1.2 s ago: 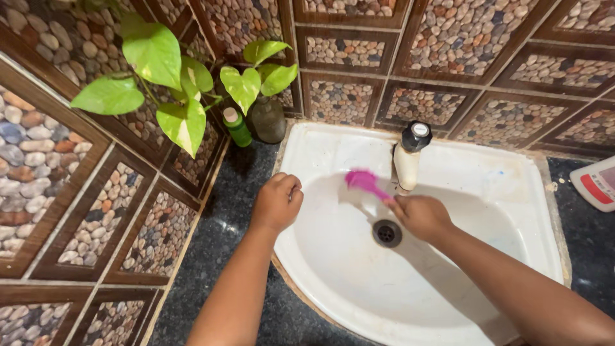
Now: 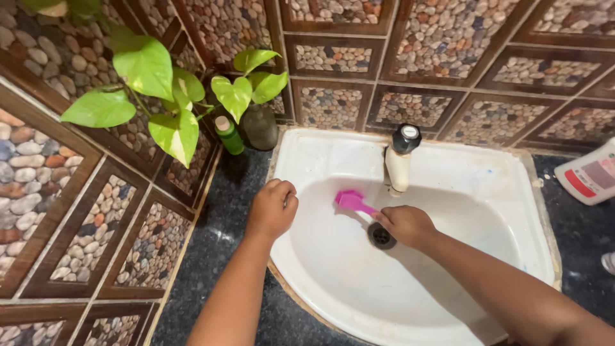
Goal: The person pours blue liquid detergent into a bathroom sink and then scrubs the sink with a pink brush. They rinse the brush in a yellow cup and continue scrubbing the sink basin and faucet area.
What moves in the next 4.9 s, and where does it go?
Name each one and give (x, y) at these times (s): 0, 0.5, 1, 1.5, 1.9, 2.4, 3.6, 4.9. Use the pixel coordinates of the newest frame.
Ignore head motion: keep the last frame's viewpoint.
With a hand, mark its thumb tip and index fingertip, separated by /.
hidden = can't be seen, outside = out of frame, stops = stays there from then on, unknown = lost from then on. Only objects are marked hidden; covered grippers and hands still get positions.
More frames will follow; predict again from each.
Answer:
pink scrub brush: (357, 204) (332, 223) (337, 211) (322, 234) (335, 200) (331, 213) (337, 262) (383, 248)
right hand: (374, 215)/(387, 227) (349, 227)/(369, 244) (356, 218)/(365, 233) (344, 234)/(361, 248) (353, 206)/(368, 226) (351, 212)/(356, 226) (362, 255)/(371, 271) (390, 242)/(411, 266)

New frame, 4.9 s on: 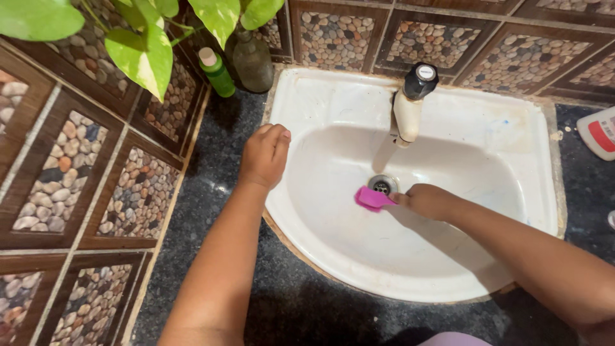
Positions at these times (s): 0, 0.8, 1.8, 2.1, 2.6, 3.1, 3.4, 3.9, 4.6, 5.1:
pink scrub brush: (379, 200) (346, 213) (353, 218) (339, 224) (351, 220) (301, 211) (324, 239) (318, 232) (311, 227) (346, 244)
left hand: (285, 132)/(285, 138) (297, 140)/(290, 146) (285, 147)/(284, 153) (284, 146)/(283, 152) (279, 145)/(278, 148) (243, 137)/(249, 126) (233, 136)/(248, 124) (237, 134)/(254, 125) (247, 133)/(257, 131) (249, 131)/(258, 130)
right hand: (386, 194)/(405, 218) (363, 213)/(375, 233) (379, 213)/(371, 218) (359, 222)/(366, 231) (364, 213)/(379, 227) (316, 216)/(350, 219) (341, 239)/(366, 238) (330, 229)/(355, 230) (325, 223)/(349, 223) (359, 238)/(374, 237)

